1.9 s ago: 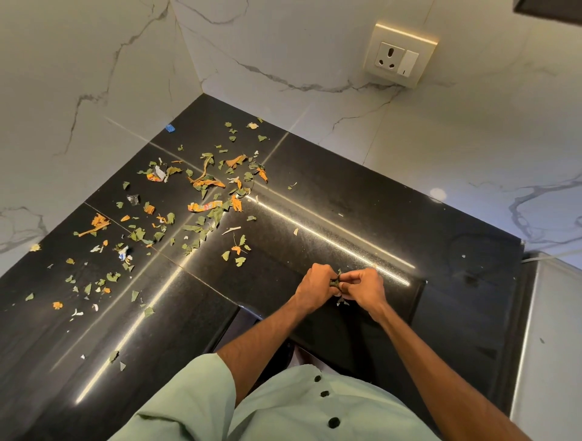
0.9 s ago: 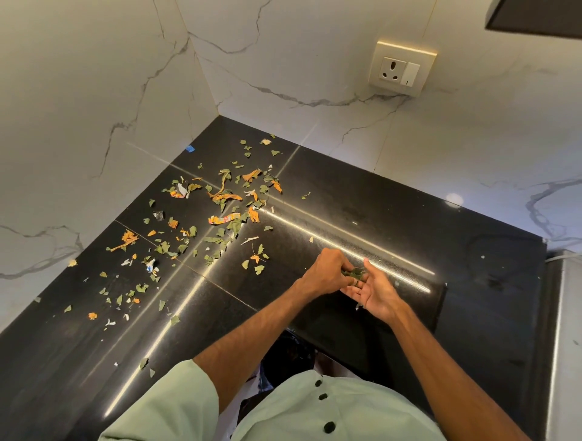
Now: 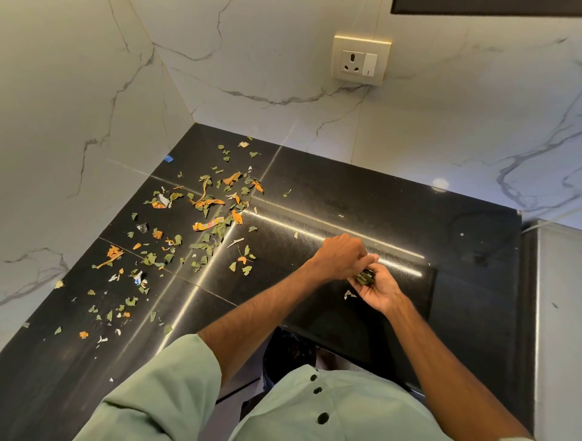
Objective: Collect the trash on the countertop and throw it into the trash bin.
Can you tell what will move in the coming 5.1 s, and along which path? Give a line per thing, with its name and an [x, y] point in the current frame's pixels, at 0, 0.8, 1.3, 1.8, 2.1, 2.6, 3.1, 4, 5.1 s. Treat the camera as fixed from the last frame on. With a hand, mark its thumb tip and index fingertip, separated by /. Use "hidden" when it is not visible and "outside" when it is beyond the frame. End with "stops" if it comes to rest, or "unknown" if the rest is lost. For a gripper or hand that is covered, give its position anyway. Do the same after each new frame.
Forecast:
handful of green leaf scraps: [365, 276] [386, 288] [403, 305] [397, 309] [386, 305] [333, 302] [279, 299] [294, 287] [285, 262]
small clump of leaf and orange bits: [243, 260] [243, 260] [243, 260] [243, 260] [243, 260] [243, 260] [243, 260] [249, 247] [248, 246]
left hand: [377, 252]/[355, 267] [341, 258]/[353, 254] [350, 300]/[353, 282] [353, 295]/[352, 295] [343, 300]/[345, 303] [331, 294]/[335, 293] [245, 285]/[247, 278] [254, 243]/[231, 227] [245, 247]/[246, 242]
right hand: [361, 261]/[350, 258] [377, 272]/[375, 272] [393, 288]/[397, 291] [387, 291]/[389, 295] [377, 289]/[376, 291] [318, 285]/[310, 285] [265, 286]/[267, 290] [285, 270]/[286, 275] [274, 248]/[276, 252]

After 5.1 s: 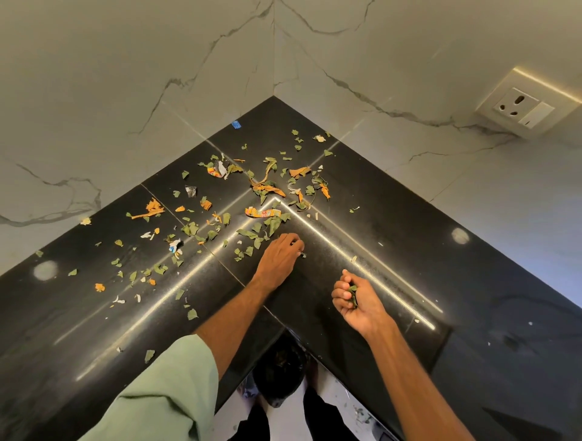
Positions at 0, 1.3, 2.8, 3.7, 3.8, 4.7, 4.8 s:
handful of green leaf scraps: [354, 295] [365, 324] [304, 411] hidden hidden hidden hidden
small clump of leaf and orange bits: [299, 252] [295, 266] hidden hidden hidden hidden hidden
left hand: [300, 254]/[301, 248] [286, 269]/[287, 264] [282, 407]/[281, 403] [275, 394]/[279, 378] [278, 395]/[286, 379] [156, 356]/[130, 339] [161, 352]/[130, 336]
right hand: [343, 273]/[349, 281] [355, 301]/[361, 309] [303, 396]/[303, 403] [296, 386]/[290, 375] [297, 395]/[290, 381] [182, 313]/[176, 288] [186, 309]/[178, 292]

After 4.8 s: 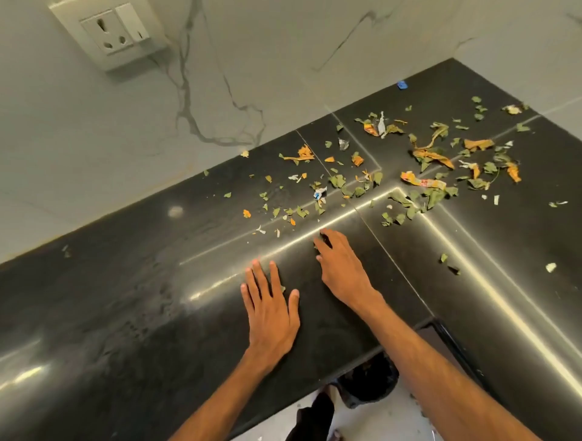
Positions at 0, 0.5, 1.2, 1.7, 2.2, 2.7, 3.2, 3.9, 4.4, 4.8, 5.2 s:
pile of green leaf pieces: [415, 203] [415, 203] [415, 211] [438, 223] [440, 227] stops
orange printed wrapper strip: [423, 181] [423, 181] [416, 178] [437, 204] [452, 207] [452, 207] [452, 207] [455, 209] [414, 180] [397, 171] [397, 173]
bunch of foil wrapper, string and peel scraps: hidden [506, 154] [506, 154] [506, 154] [501, 172] [495, 190] [492, 186] [484, 172] [427, 161] [429, 165] [434, 170]
left hand: [293, 291]/[269, 264] [388, 243]/[366, 211] [405, 188]/[392, 164] [422, 209]/[420, 184] [433, 191]/[433, 175] [422, 192]/[418, 185] [439, 210]/[435, 190] [444, 199]/[452, 199] [399, 180]/[403, 177] [390, 176]/[388, 174] [395, 183]/[392, 186]
right hand: [322, 258]/[317, 239] [435, 230]/[436, 219] [424, 193]/[430, 170] [464, 204]/[458, 187] [482, 167]/[499, 147] [503, 185]/[497, 180] [507, 180]/[496, 174] [481, 166]/[483, 157] [419, 162]/[417, 154] [426, 165]/[421, 158] [437, 169]/[432, 167]

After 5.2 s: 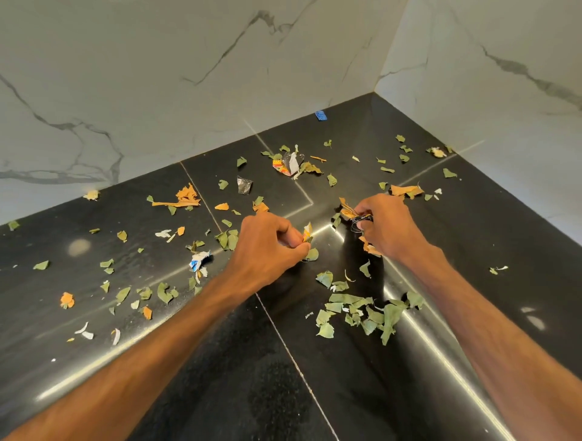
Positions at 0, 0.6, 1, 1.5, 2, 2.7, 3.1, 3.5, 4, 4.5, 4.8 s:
orange printed wrapper strip: [307, 233] [389, 183] hidden hidden hidden hidden [360, 201] [262, 177] [221, 183] [231, 180] [248, 179]
bunch of foil wrapper, string and peel scraps: [358, 224] [430, 212] [458, 221] [461, 221] [467, 222] [461, 235] [434, 232] [317, 186] [279, 169] [271, 172] [279, 174]
flat orange peel piece: [406, 191] [406, 191] [409, 192] [413, 194] hidden hidden [364, 194] [271, 170] [229, 176] hidden hidden
crumpled white and orange wrapper: [287, 165] [287, 165] [287, 165] [287, 165] [287, 165] [287, 165] [287, 165] [287, 165] [270, 165] [268, 171] [277, 173]
left hand: [305, 247]/[300, 253] [380, 187]/[383, 181] [408, 197]/[411, 198] [406, 197]/[401, 174] [449, 208]/[406, 188] [423, 203]/[420, 202] [359, 199]/[362, 193] [270, 178]/[265, 171] [227, 182]/[225, 178] [234, 183]/[236, 178] [246, 179]/[250, 175]
right hand: [361, 222]/[356, 220] [433, 205]/[437, 193] [445, 222]/[452, 212] [448, 222]/[455, 212] [455, 221]/[458, 213] [447, 235]/[450, 227] [419, 231]/[422, 222] [309, 184]/[311, 174] [274, 173]/[276, 159] [281, 173]/[279, 169] [293, 177]/[287, 174]

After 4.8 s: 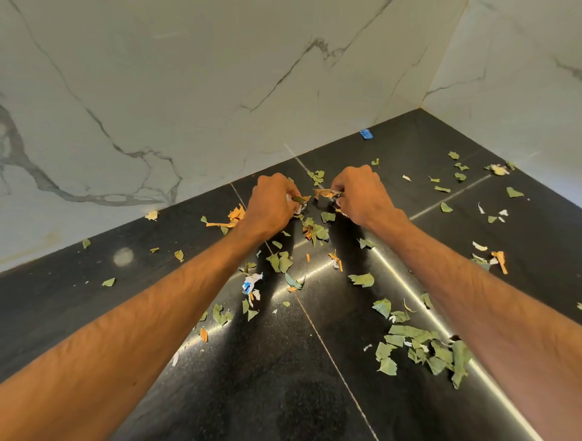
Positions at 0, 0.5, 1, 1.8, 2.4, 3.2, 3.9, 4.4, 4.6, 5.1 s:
orange printed wrapper strip: [297, 200] hidden hidden [269, 233] [305, 396] outside outside hidden hidden hidden
bunch of foil wrapper, string and peel scraps: [330, 195] [331, 197] [329, 198] [353, 231] [410, 343] outside outside hidden hidden hidden
left hand: [296, 200]/[299, 196] [316, 197]/[310, 198] [326, 227]/[305, 217] [292, 204]/[291, 200] [343, 356]/[343, 343] outside outside outside outside outside
right hand: [342, 198]/[336, 194] [342, 202]/[335, 191] [340, 203]/[336, 192] [350, 231]/[356, 215] [401, 352]/[403, 329] outside outside outside outside outside

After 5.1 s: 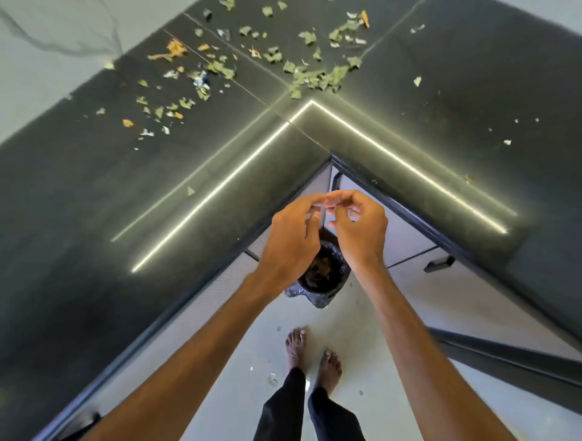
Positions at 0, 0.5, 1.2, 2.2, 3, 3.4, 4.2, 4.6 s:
orange peel clump with long strip: [175, 49] [175, 49] [175, 49] [175, 49] [175, 49] [199, 38] [231, 48] [249, 54]
left hand: [313, 211]/[324, 198] [205, 211]/[149, 202] [239, 83]/[209, 69] [193, 74]/[157, 69] [122, 73]/[84, 86] [201, 39]/[186, 31] [251, 40]/[254, 26] [217, 79]/[198, 61]
right hand: [341, 206]/[329, 201] [217, 187]/[209, 169] [248, 88]/[242, 74] [226, 78]/[222, 56] [195, 72]/[188, 53] [234, 58]/[227, 40] [288, 51]/[285, 35] [320, 77]/[361, 67]

